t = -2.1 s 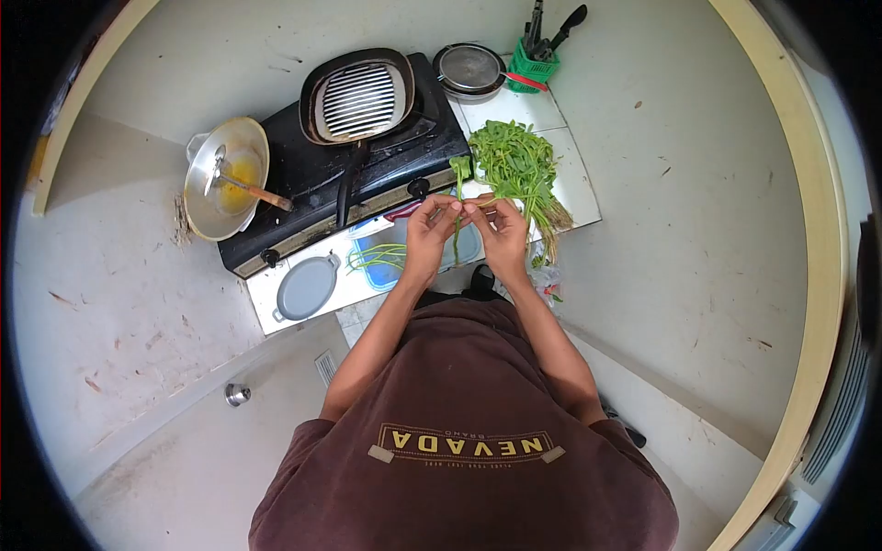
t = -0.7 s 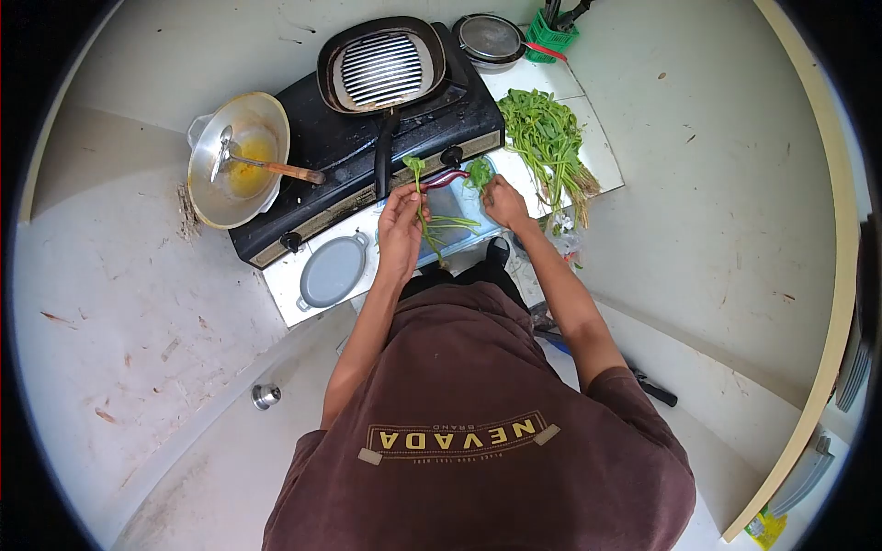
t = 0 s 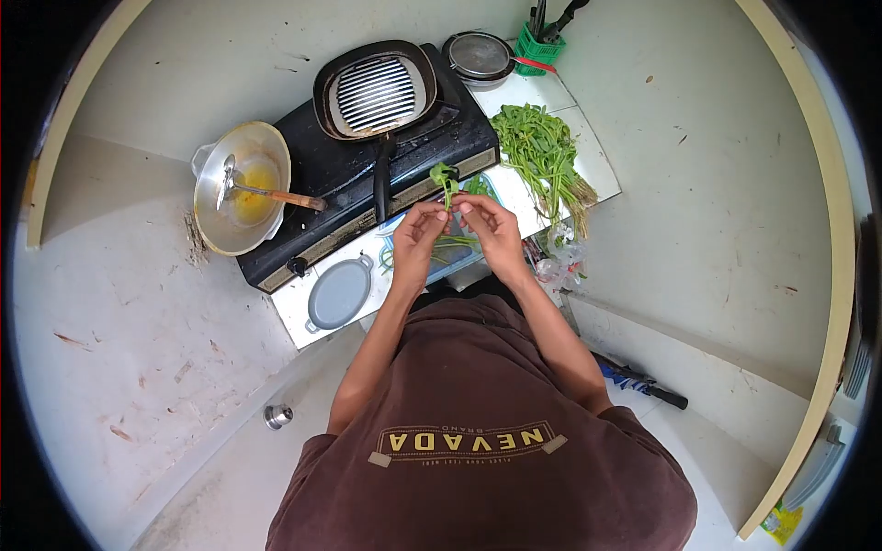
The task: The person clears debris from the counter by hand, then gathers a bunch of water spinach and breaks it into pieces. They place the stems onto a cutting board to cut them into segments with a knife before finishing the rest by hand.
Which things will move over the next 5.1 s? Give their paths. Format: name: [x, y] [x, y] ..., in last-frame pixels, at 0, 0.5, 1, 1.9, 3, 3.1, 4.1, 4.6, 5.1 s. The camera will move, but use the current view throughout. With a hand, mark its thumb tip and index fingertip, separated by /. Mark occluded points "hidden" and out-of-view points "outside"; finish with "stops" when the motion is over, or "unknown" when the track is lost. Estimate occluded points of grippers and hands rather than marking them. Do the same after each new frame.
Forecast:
single water spinach stalk: [446, 202] [437, 207] [428, 211] [423, 221] [445, 223] [441, 226] [436, 224] [448, 207] [490, 201]
left hand: [441, 213]/[446, 209] [433, 216]/[432, 211] [416, 207]/[423, 205] [415, 209]/[420, 203] [442, 227]/[442, 221] [439, 227]/[440, 221] [426, 203]/[431, 198] [441, 194]/[444, 189] [486, 202]/[484, 196]
right hand: [462, 209]/[453, 204] [438, 213]/[439, 207] [431, 219]/[437, 218] [491, 217]/[490, 214] [453, 217]/[457, 204] [451, 220]/[456, 205] [503, 229]/[497, 223] [495, 201]/[492, 191] [505, 203]/[503, 191]

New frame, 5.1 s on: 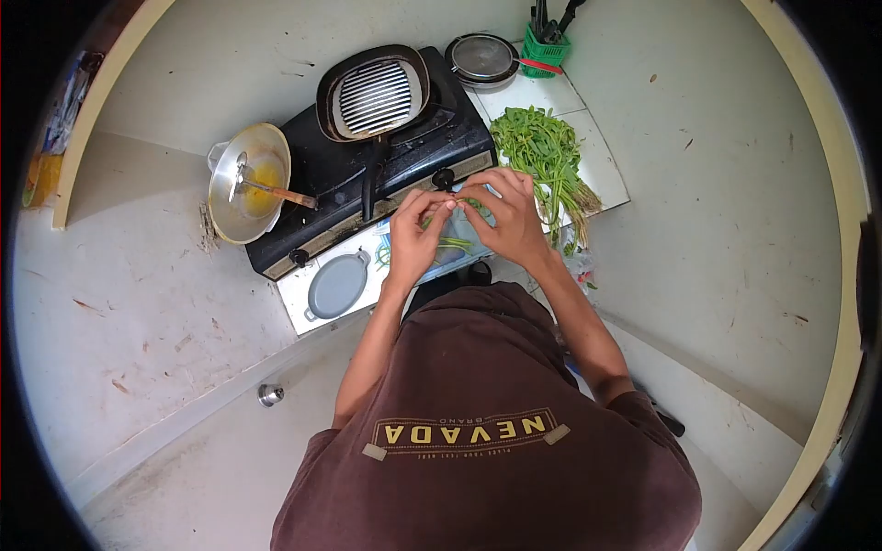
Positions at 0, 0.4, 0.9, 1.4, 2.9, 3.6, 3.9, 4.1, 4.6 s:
single water spinach stalk: [453, 204] [480, 212] [457, 212] [425, 239] hidden hidden hidden hidden hidden
bunch of stripped water spinach stems: [448, 242] [448, 242] [448, 242] [448, 242] [422, 245] [424, 243] [429, 242] [429, 242] [439, 242]
left hand: [451, 205]/[451, 199] [479, 213]/[477, 206] [456, 204]/[456, 199] [382, 225]/[385, 225] [375, 252]/[374, 254] [379, 244]/[371, 245] [418, 248]/[410, 234] [417, 248]/[415, 236] [435, 246]/[432, 238]
right hand: [468, 206]/[465, 194] [490, 214]/[491, 208] [497, 209]/[495, 208] [467, 206]/[469, 196] [467, 242]/[467, 238] [463, 239]/[462, 236] [462, 234]/[461, 231] stops

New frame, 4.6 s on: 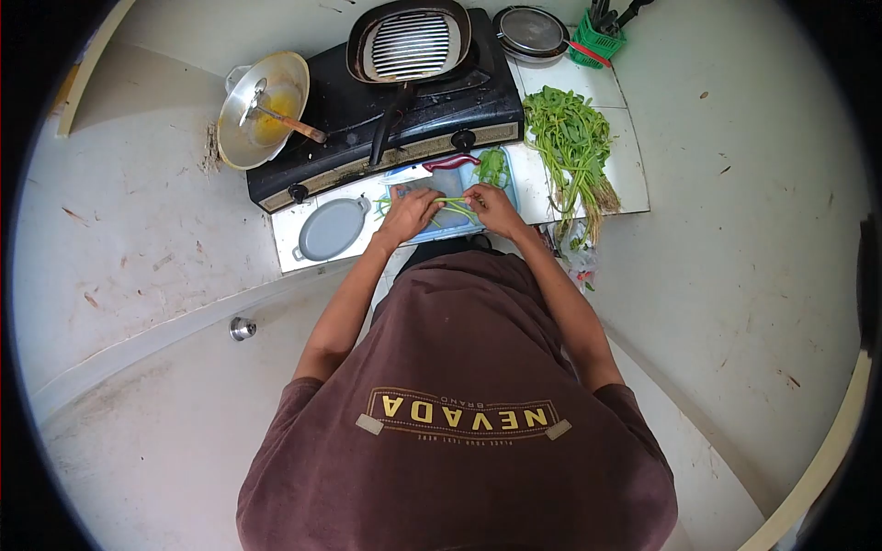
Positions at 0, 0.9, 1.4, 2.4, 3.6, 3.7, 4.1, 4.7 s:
knife with dark red handle: [429, 167] [429, 167] [429, 167] [427, 167] [482, 195] [482, 201] [463, 215] [458, 218]
bunch of stripped water spinach stems: [445, 204] [428, 201] [418, 207] [390, 203] [407, 205] [411, 206] [422, 206] [422, 206]
left hand: [440, 207]/[439, 199] [419, 205]/[420, 197] [417, 218]/[419, 197] [395, 213]/[399, 199] [416, 208]/[421, 197] [421, 210]/[425, 196] [425, 209]/[431, 200] [432, 208]/[435, 198]
right hand: [468, 202]/[465, 196] [467, 210]/[466, 202] [460, 214]/[458, 203] [441, 174]/[438, 158] [484, 220]/[493, 203] [481, 226]/[492, 209] [465, 237]/[473, 230] [457, 239]/[469, 234]

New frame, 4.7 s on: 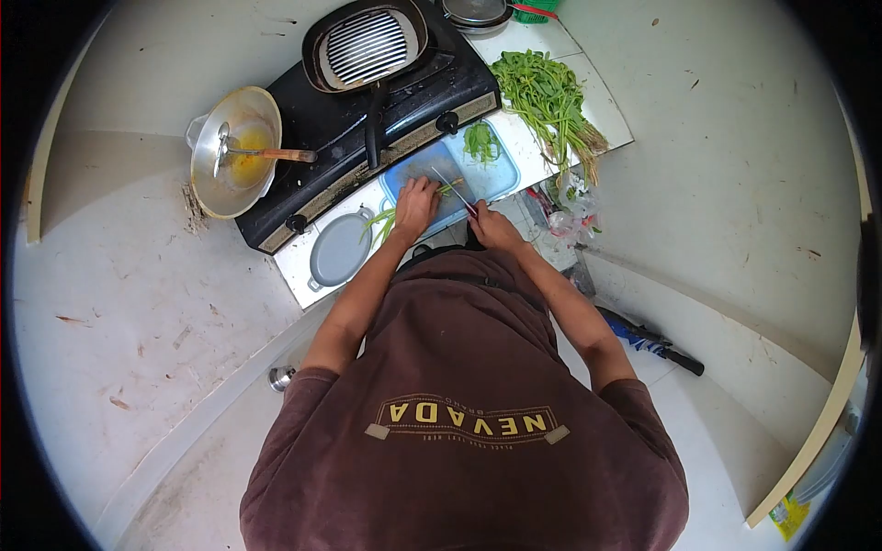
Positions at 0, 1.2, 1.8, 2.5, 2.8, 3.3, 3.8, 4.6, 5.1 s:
bunch of stripped water spinach stems: [436, 193] [438, 192] [439, 192] [440, 192] [439, 191] [438, 191] [437, 193] [401, 213] [417, 201]

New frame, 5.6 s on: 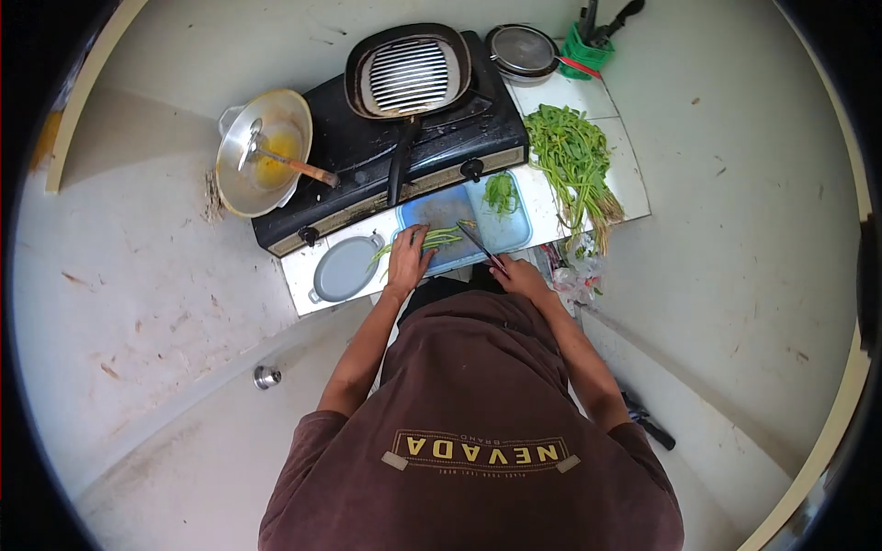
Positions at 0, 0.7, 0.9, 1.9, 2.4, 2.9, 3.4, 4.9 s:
knife with dark red handle: [482, 249] [481, 253] [465, 250] [449, 245] stops
bunch of stripped water spinach stems: [427, 240] [436, 220] [428, 224] stops
small stem end trimmings: [467, 223] [467, 223] [467, 223] [478, 217] [483, 263] [511, 300] [530, 303] hidden
left hand: [434, 251]/[429, 227] [433, 230]/[435, 211] [420, 245]/[420, 228] [440, 233]/[446, 228] [479, 256]/[483, 254] [511, 297]/[513, 293] [531, 301]/[533, 297] [513, 311]/[516, 311]
right hand: [492, 271]/[500, 263] [494, 266]/[502, 260] [481, 262]/[485, 252] [483, 221]/[485, 218] [485, 270]/[484, 266] [508, 302]/[509, 304] [531, 304]/[530, 305] [510, 344]/[511, 341]

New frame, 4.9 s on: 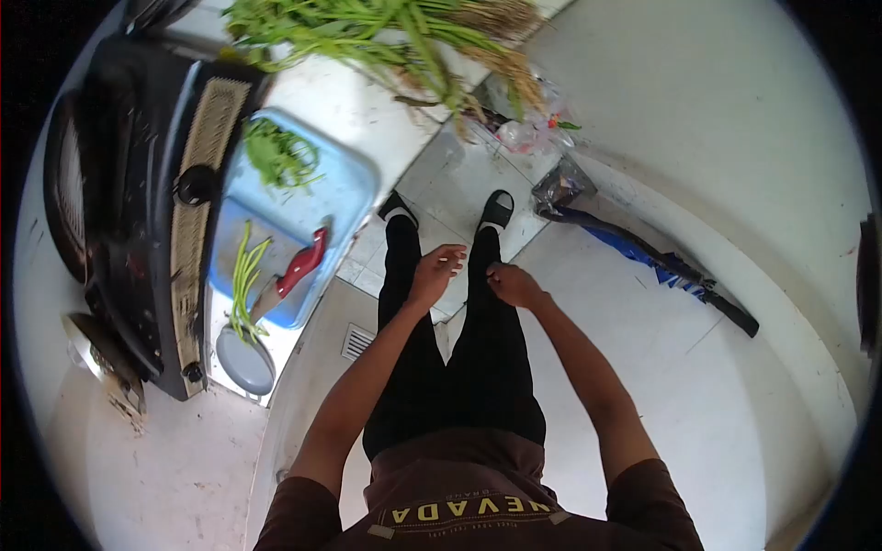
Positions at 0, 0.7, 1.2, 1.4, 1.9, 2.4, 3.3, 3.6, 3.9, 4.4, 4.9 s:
knife with dark red handle: [284, 282] [284, 282] [281, 284] [286, 277] [316, 246] [321, 214] [331, 215] [329, 217] [330, 222] [331, 229] [312, 244]
bunch of stripped water spinach stems: [244, 280] [244, 280] [235, 291] [251, 264] [245, 253] [226, 278] stops
left hand: [459, 254]/[465, 248] [326, 317]/[334, 304] [231, 341]/[212, 330] [242, 315]/[224, 299] [228, 299]/[220, 286] [208, 315]/[205, 308] [243, 331]/[234, 319] [256, 333]/[239, 317] [261, 323]/[248, 307] [265, 312]/[253, 300] [262, 308]/[254, 304]
right hand: [490, 280]/[489, 273] [323, 312]/[310, 298] [295, 300]/[272, 289] [301, 291]/[276, 282] [343, 266]/[324, 252] [352, 240]/[339, 219] [335, 248]/[343, 220] [336, 246]/[342, 221] [339, 254]/[349, 230] [340, 264]/[346, 244] [328, 272]/[330, 250]

